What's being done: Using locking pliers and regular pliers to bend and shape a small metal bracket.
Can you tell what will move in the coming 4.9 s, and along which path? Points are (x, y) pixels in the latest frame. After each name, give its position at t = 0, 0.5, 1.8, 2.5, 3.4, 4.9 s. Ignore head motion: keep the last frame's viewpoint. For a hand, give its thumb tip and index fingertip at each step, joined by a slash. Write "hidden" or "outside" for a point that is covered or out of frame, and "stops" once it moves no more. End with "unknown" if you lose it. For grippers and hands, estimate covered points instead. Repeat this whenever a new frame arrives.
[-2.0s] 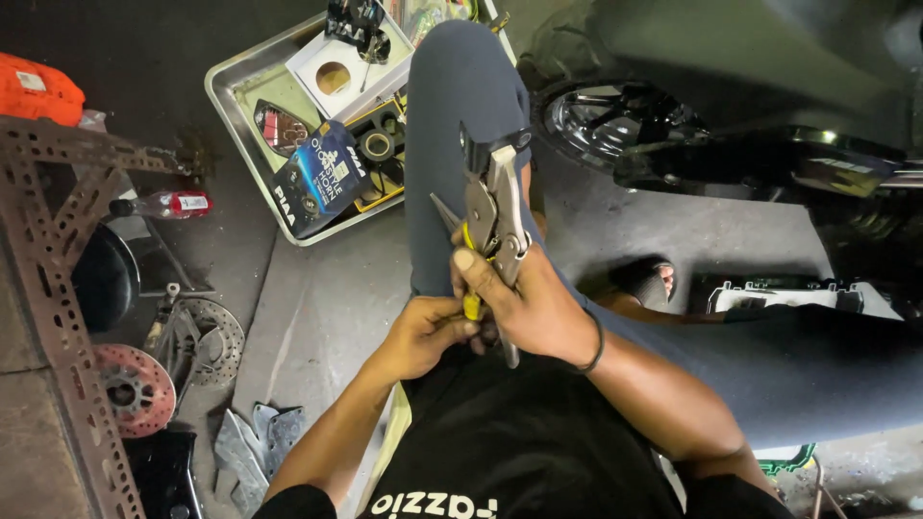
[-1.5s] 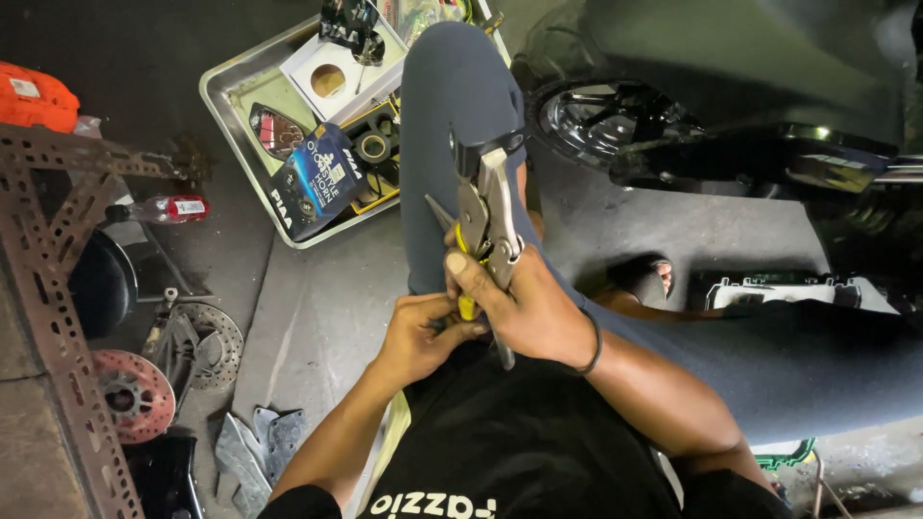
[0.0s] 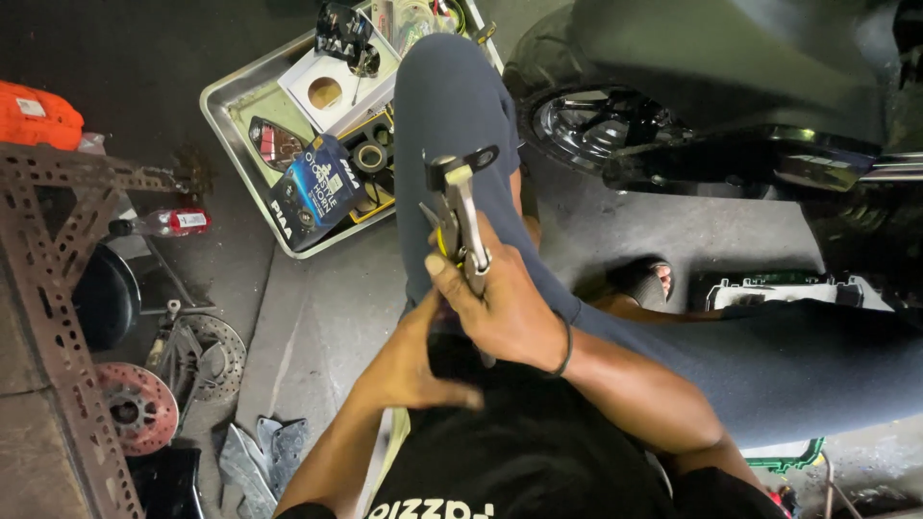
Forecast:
locking pliers with yellow handle: (467, 245) (456, 250) (379, 267) (422, 168) (540, 148) (538, 161)
yellow and black needle-nose pliers: (438, 235) (438, 235) (438, 235) (498, 267) (608, 136) (607, 132)
small black metal bracket: (461, 163) (453, 175) (314, 178) (417, 42) (559, 9) (541, 31)
left hand: (488, 385)/(471, 293) (492, 375)/(472, 308) (462, 324)/(445, 293) (451, 238)/(434, 209) (571, 241)/(556, 216) (588, 243)/(569, 223)
right hand: (436, 260)/(434, 241) (429, 269)/(428, 247) (471, 281)/(470, 226) (497, 287)/(511, 263) (548, 180)/(567, 106) (545, 169)/(554, 106)

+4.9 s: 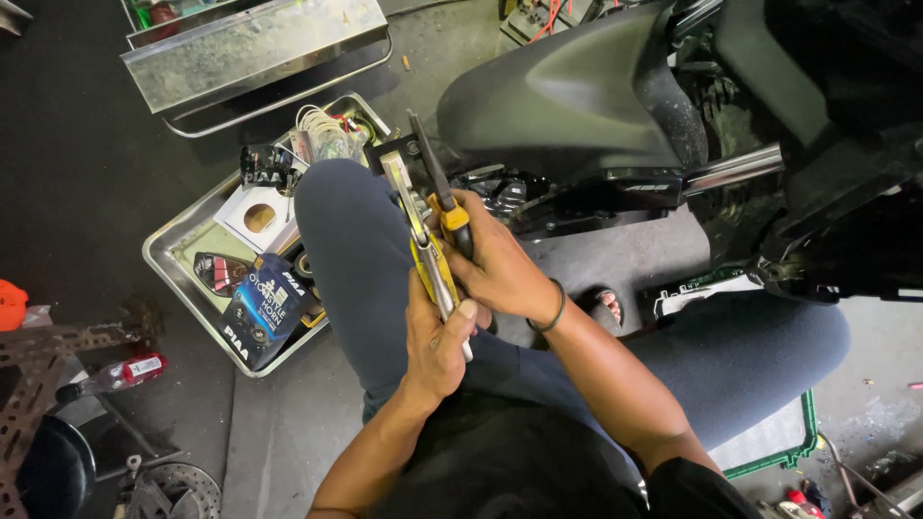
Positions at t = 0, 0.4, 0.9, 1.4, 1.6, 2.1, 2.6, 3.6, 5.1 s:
locking pliers with yellow handle: (423, 242) (424, 245) (418, 243) (402, 262) (395, 270) (399, 264) (396, 267) (417, 278) (413, 281)
yellow and black needle-nose pliers: (451, 213) (449, 216) (443, 215) (424, 227) (425, 233) (425, 224) (425, 225) (430, 243) (427, 243)
small black metal bracket: (392, 148) (391, 151) (379, 150) (357, 177) (353, 186) (357, 177) (358, 178) (372, 198) (374, 201)
left hand: (480, 299)/(467, 285) (483, 306)/(461, 291) (478, 298)/(452, 284) (413, 282)/(453, 281) (402, 291)/(447, 294) (404, 295)/(441, 288) (401, 296)/(442, 298) (439, 309)/(453, 303) (420, 304)/(449, 312)
right hand: (438, 245)/(430, 195) (441, 249)/(434, 194) (438, 247)/(435, 195) (426, 254)/(418, 217) (425, 261)/(421, 230) (426, 247)/(427, 227) (425, 243)/(425, 226) (438, 279)/(416, 225) (432, 266)/(420, 244)

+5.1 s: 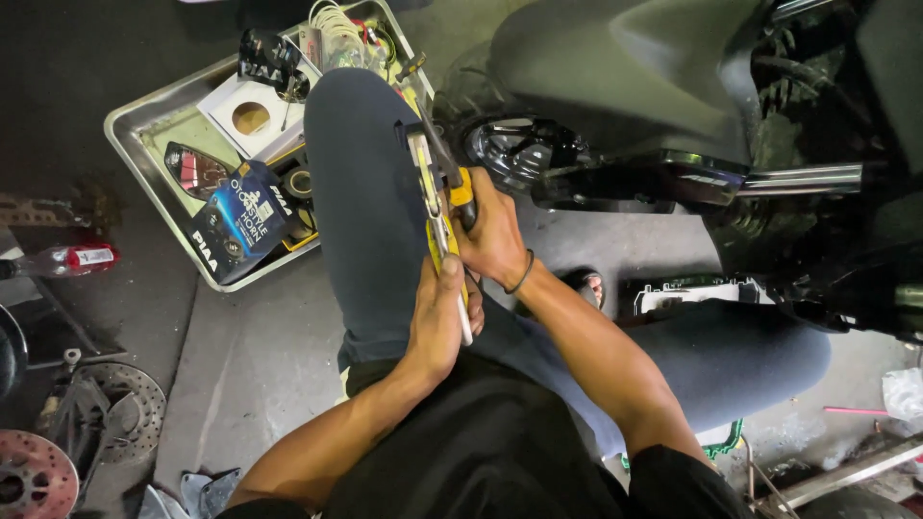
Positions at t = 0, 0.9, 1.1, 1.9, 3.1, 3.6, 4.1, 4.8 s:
locking pliers with yellow handle: (438, 228) (437, 234) (405, 249) (361, 265) (396, 297) (385, 311) (416, 328) (430, 319)
yellow and black needle-nose pliers: (460, 189) (461, 205) (435, 229) (444, 318) stops
small black metal bracket: (412, 128) (414, 141) (397, 162) (351, 167) (374, 226) (372, 234) (374, 237) (369, 254)
left hand: (444, 254)/(467, 268) (439, 287)/(470, 287) (423, 307)/(436, 313) (373, 325)/(373, 322) (389, 343)/(408, 362) (370, 360)/(395, 390) (364, 288)/(334, 269) (365, 276)/(357, 267)
right hand: (456, 215)/(451, 188) (452, 241)/(448, 206) (428, 269)/(428, 216) (429, 335)/(411, 270) (421, 329)/(418, 326) (419, 351)/(412, 348) (410, 377)/(392, 343) (453, 366)/(425, 343)

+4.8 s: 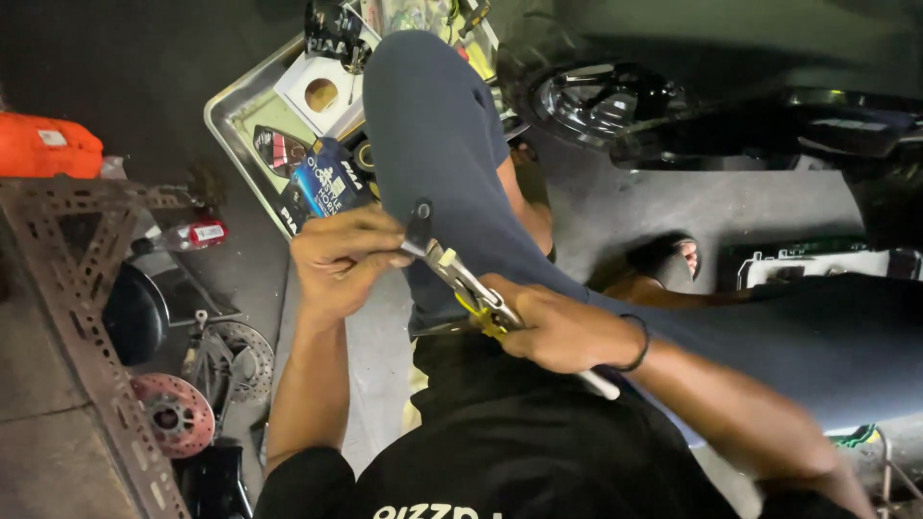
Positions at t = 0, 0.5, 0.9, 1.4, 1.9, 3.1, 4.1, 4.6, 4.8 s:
locking pliers with yellow handle: (483, 298) (489, 304) (483, 305) (479, 310) (478, 313) (422, 240) (382, 204) (431, 233) (428, 229)
yellow and black needle-nose pliers: (488, 304) (488, 304) (488, 304) (488, 304) hidden hidden (594, 287) (636, 228) (635, 226)
small black metal bracket: (417, 234) (429, 249) (432, 254) (433, 255) (433, 266) (408, 170) (452, 118) (524, 192) (521, 191)
left hand: (413, 256)/(404, 248) (408, 259)/(414, 251) (408, 261)/(416, 258) (410, 261)/(413, 261) (412, 269)/(413, 274) (489, 283)/(461, 247) (370, 294)/(360, 229) (375, 293)/(402, 255) (374, 289)/(402, 248)
right hand: (507, 347)/(478, 323) (521, 339)/(492, 310) (509, 346)/(499, 315) (486, 346)/(494, 325) (483, 340)/(493, 322) (439, 276)/(447, 204) (616, 317)/(610, 283) (646, 259)/(645, 239) (645, 259)/(645, 241)

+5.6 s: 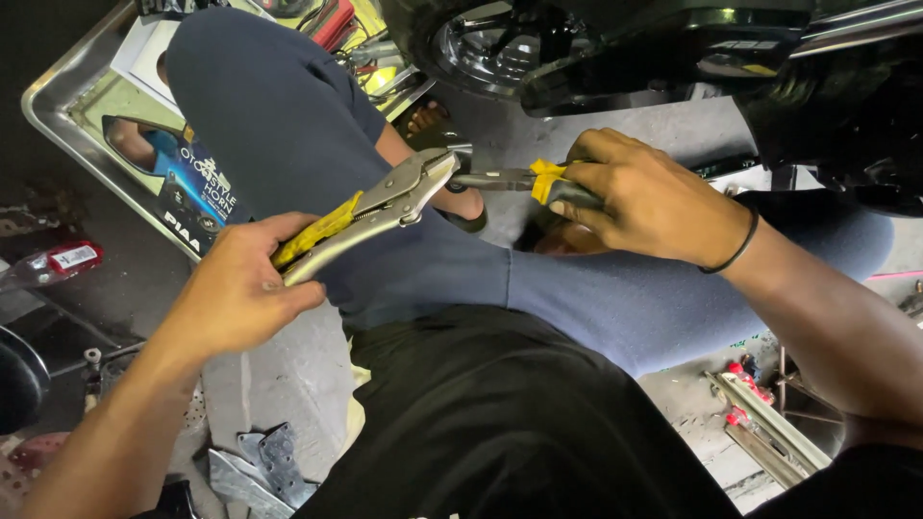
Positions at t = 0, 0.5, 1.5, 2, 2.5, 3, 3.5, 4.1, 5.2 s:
locking pliers with yellow handle: (365, 218) (363, 213) (365, 213) (367, 209) (369, 202) (365, 187) (371, 179) (360, 174) (355, 188)
yellow and black needle-nose pliers: (547, 182) (544, 181) (543, 180) (545, 179) (526, 177) (502, 159) (494, 149) (468, 139) (483, 155)
small black metal bracket: (459, 164) (458, 158) (456, 159) (456, 159) (444, 156) (429, 146) (427, 140) (402, 120) (415, 147)
left hand: (314, 290)/(335, 245) (317, 287)/(335, 231) (320, 286)/(338, 232) (325, 281)/(337, 239) (348, 256)/(319, 252) (351, 222)/(309, 252) (361, 210)/(320, 247) (362, 196)/(331, 233) (354, 217)/(312, 243)
right hand: (558, 211)/(568, 198) (558, 215)/(562, 196) (557, 212)/(562, 195) (552, 209)/(577, 178) (546, 196)/(566, 175) (540, 182)/(538, 161) (534, 175)/(533, 159) (505, 166)/(515, 152) (491, 173)/(516, 155)

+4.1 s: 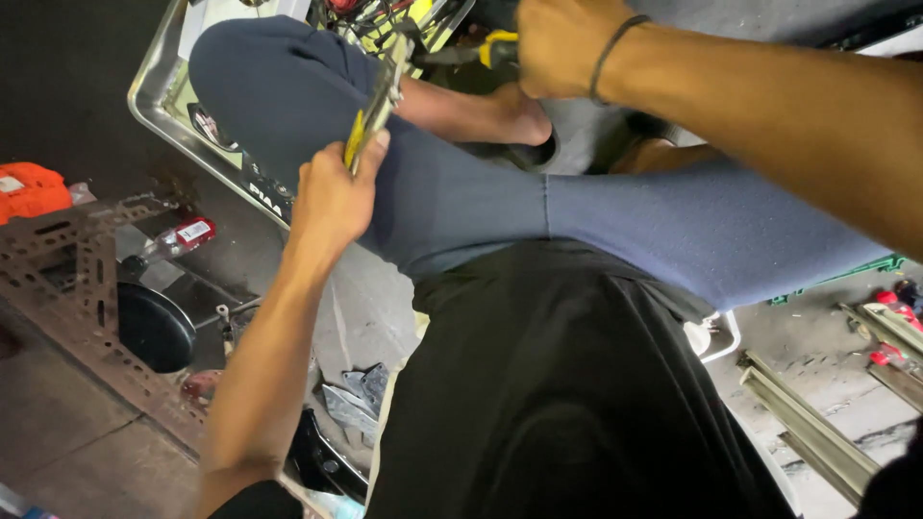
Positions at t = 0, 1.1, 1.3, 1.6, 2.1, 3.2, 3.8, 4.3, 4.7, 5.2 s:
locking pliers with yellow handle: (375, 110) (371, 125) (372, 117) (373, 110) (382, 114) (369, 85) (273, 127) (448, 116) (608, 126) (682, 182)
yellow and black needle-nose pliers: (495, 50) (508, 65) (505, 63) (502, 63) (516, 45) outside (730, 221) (718, 320) hidden hidden
small black metal bracket: (412, 40) (427, 69) (425, 64) (421, 55) (435, 60) hidden (143, 29) (356, 131) (511, 130) (648, 155)
left hand: (378, 132)/(360, 177) (373, 155)/(342, 189) (373, 141)/(340, 190) (377, 130)/(356, 170) (389, 135)/(359, 170) (386, 116)/(361, 144) (329, 139)/(321, 137) (552, 83)/(530, 86) (718, 152)/(650, 92) (755, 218)/(713, 157)
right hand: (541, 74)/(553, 56) (518, 83)/(549, 57) (523, 83)/(548, 63) (542, 73)/(559, 66) (562, 73)/(585, 79) (550, 26)/(566, 29) (708, 266)/(685, 243) (695, 320)/(700, 323) (618, 338)/(626, 341) (621, 331)/(636, 336)

